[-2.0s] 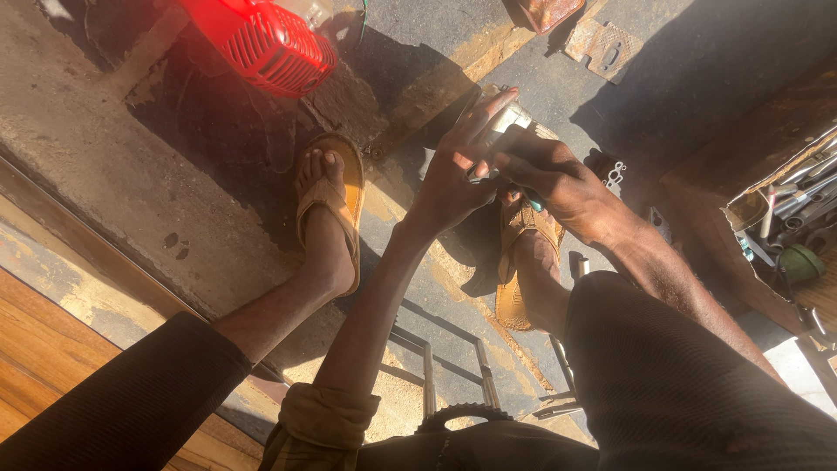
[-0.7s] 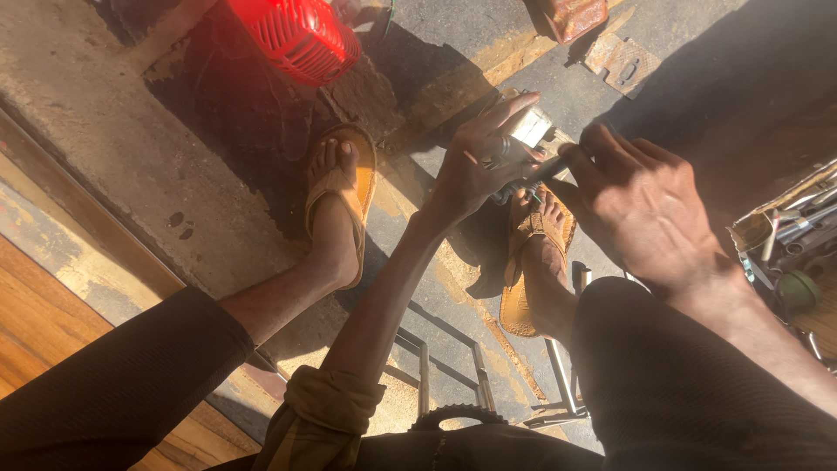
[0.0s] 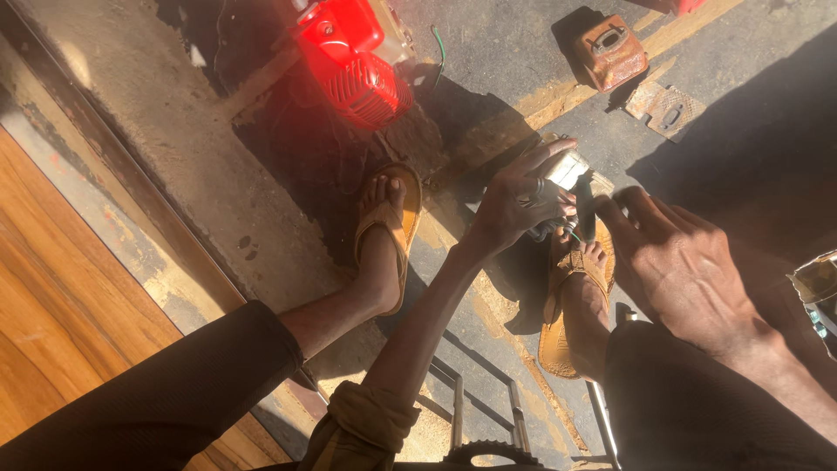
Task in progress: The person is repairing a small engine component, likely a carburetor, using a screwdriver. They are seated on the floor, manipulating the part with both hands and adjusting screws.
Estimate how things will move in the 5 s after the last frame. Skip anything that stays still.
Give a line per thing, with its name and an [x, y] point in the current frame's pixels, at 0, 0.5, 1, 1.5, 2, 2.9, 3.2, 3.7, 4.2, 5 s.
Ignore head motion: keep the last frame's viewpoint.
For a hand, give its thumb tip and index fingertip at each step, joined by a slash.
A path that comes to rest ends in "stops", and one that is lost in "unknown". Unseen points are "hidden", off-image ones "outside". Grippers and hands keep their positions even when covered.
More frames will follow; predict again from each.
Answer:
small silver engine block: [558, 188] [565, 183] [542, 205] [585, 190] [544, 194] [568, 197] [565, 193] [561, 187] [566, 190] [566, 178]
green T-handle screwdriver: [585, 209] [593, 209] [579, 230] [606, 224] [581, 226] [595, 220] [598, 218] [592, 213] [598, 212] [615, 192]
left hand: [570, 211]/[575, 198] [579, 222]/[581, 205] [554, 235]/[557, 226] [587, 225]/[591, 209] [564, 216]/[568, 195] [575, 232]/[584, 158] [579, 237]/[585, 151] [584, 228]/[576, 144] [594, 225]/[570, 143] [597, 223]/[570, 132]
right hand: [636, 246]/[599, 203] [619, 263]/[599, 208] [621, 218]/[593, 174] [619, 270]/[592, 214] [569, 251]/[551, 199] [593, 240]/[588, 207] [581, 227]/[572, 192] [612, 219]/[581, 192] [595, 214]/[594, 194] [599, 201]/[590, 170]

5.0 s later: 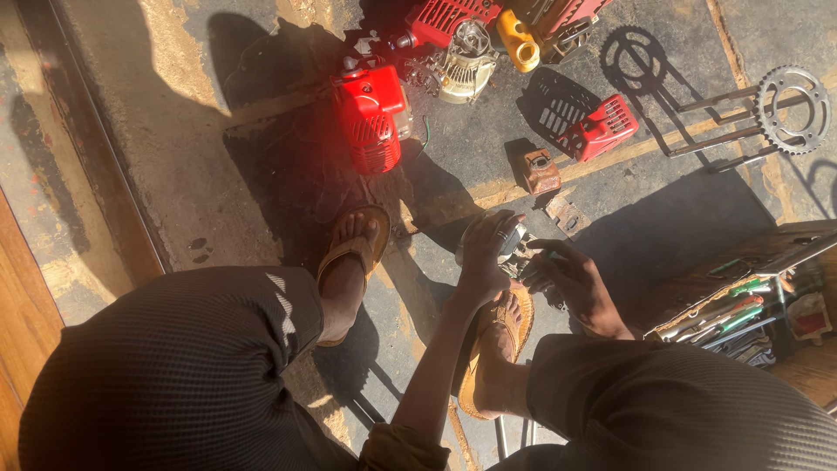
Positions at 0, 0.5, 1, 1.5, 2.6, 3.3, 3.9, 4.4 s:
small silver engine block: [510, 249] [509, 249] [510, 251] [508, 252] [506, 253] [493, 253] stops
green T-handle screwdriver: [547, 258] [538, 252] [546, 260] [537, 258] [546, 265] [528, 259] hidden hidden
left hand: [524, 287]/[520, 216] [524, 287]/[521, 216] [520, 284]/[520, 219] [525, 287]/[520, 219] [522, 287]/[518, 222] [509, 286]/[504, 221] [507, 283]/[512, 236] [507, 277]/[512, 240]
right hand: [537, 261]/[531, 242] [530, 258]/[526, 236] [537, 265]/[537, 244] [552, 256]/[529, 243] [534, 265]/[527, 244] [507, 275]/[517, 232] [512, 290]/[503, 265] [502, 287]/[499, 271]

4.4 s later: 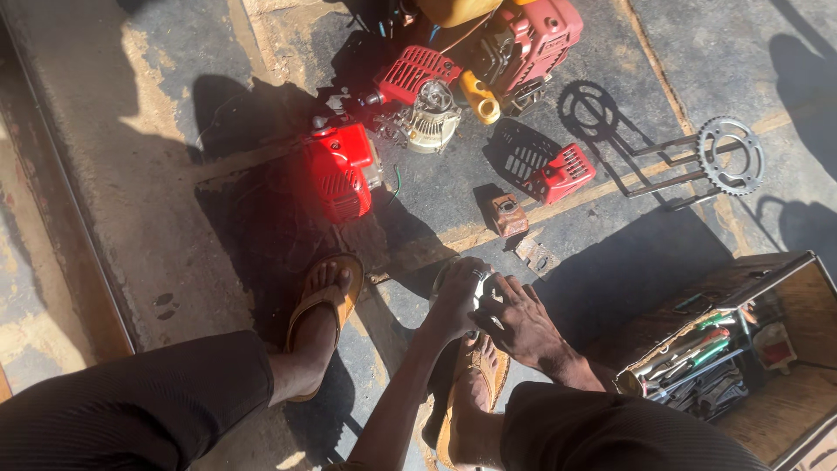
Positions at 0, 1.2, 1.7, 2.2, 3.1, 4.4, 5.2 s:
green T-handle screwdriver: hidden hidden [536, 294] [520, 284] [505, 292] [517, 310] [531, 288]
left hand: [489, 311]/[493, 274] [487, 323]/[495, 283] [472, 330]/[501, 278] [475, 326]/[502, 282] [469, 339]/[490, 294] [502, 291]/[509, 292] [500, 299]/[511, 297]
right hand: [485, 322]/[481, 306] [487, 318]/[459, 306] [547, 296]/[536, 294] [524, 287]/[513, 278] [509, 290]/[500, 272] [547, 347]/[536, 317] [546, 309]/[541, 286]

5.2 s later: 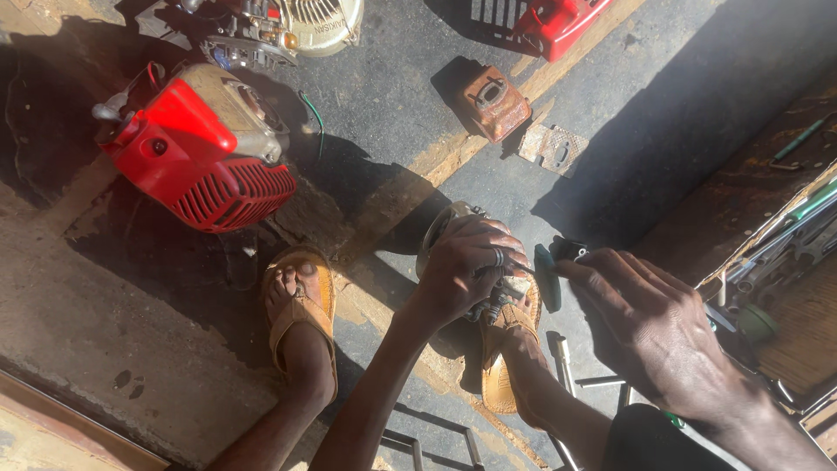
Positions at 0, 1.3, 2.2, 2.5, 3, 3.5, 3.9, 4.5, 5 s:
left hand: [507, 270]/[520, 267] [511, 264]/[518, 265] [513, 263]/[525, 257] [515, 262]/[525, 255] stops
right hand: [575, 304]/[559, 270] [580, 301]/[562, 271] [604, 291]/[566, 256] [561, 284]/[567, 274] [564, 282]/[564, 270] [607, 288]/[582, 271] [569, 285]/[569, 261] [577, 288]/[557, 268] [575, 279]/[550, 246]

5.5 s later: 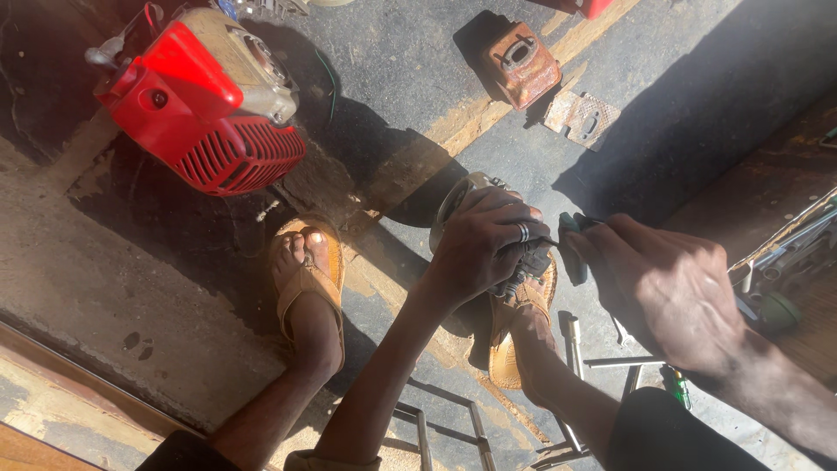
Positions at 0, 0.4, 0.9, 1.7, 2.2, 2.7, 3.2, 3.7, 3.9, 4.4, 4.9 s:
green T-handle screwdriver: [570, 247] [559, 240] [556, 241] [553, 241] [557, 232] [565, 250] [562, 240] [553, 261] [558, 244] [558, 252] [548, 250]
right hand: [619, 276]/[594, 221] [589, 261]/[582, 236] [561, 256]/[577, 244] [593, 277]/[566, 242] [548, 241]/[573, 245] [619, 260]/[568, 224] [556, 244]/[582, 268] [598, 263]/[563, 249] [546, 235]/[536, 210] [609, 281]/[564, 239] [557, 267]/[572, 231]

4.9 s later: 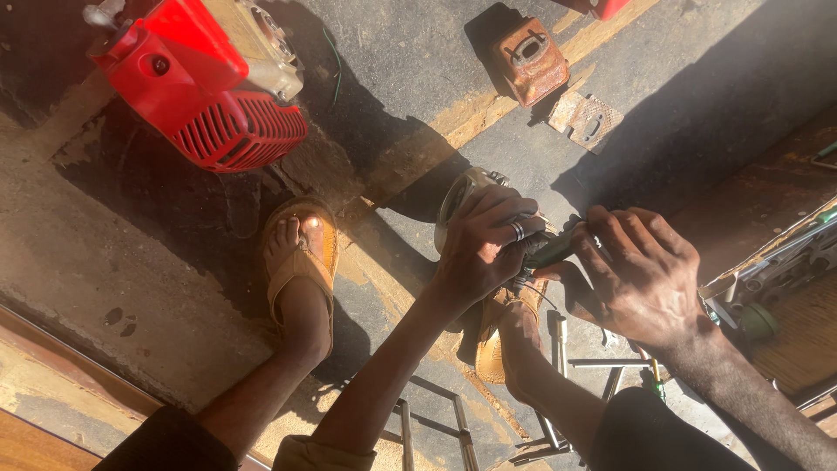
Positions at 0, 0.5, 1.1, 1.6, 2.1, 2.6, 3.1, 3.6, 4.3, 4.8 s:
small silver engine block: [497, 234] [501, 234] [494, 235] [498, 235] [495, 229] [497, 230] [505, 236] [506, 221] [491, 210] [488, 214]
green T-handle screwdriver: [556, 249] [549, 259] [527, 250] hidden hidden hidden [706, 158] [685, 167] [660, 176] [660, 176]
left hand: [524, 239]/[538, 226] [526, 232]/[537, 219] [529, 293]/[540, 221] [522, 295]/[532, 217] [495, 245]/[525, 218] [509, 264]/[520, 220] [502, 256]/[522, 171] [487, 259]/[509, 164] [490, 248]/[467, 162] [475, 230]/[457, 160]
right hand: [563, 266]/[581, 230] [552, 272]/[541, 238] [508, 295]/[495, 275] [508, 298]/[506, 322] [501, 271]/[491, 278] [488, 272]/[480, 289] [624, 158]/[614, 149] [594, 216]/[609, 171] [507, 249]/[525, 189] [503, 226]/[519, 184]

